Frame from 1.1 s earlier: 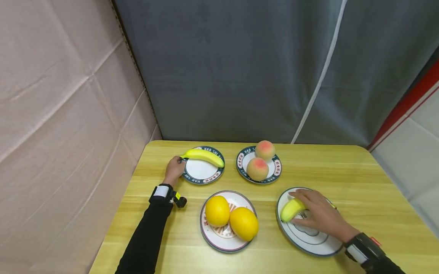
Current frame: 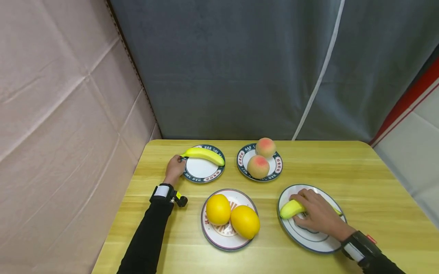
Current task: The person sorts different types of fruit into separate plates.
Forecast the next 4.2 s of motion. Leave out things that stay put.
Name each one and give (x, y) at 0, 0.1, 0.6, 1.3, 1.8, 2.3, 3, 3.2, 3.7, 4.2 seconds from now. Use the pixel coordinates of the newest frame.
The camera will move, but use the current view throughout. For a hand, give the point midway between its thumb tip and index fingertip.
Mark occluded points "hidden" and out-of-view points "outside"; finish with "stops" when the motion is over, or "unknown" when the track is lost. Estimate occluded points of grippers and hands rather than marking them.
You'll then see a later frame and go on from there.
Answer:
yellow banana: (301, 205) (301, 206) (305, 208) (308, 204) (312, 198) (323, 184) (329, 165) (325, 158) (313, 144) (304, 126)
right hand: (296, 209) (296, 210) (297, 211) (300, 206) (305, 201) (317, 187) (319, 168) (317, 162) (302, 147) (293, 132)

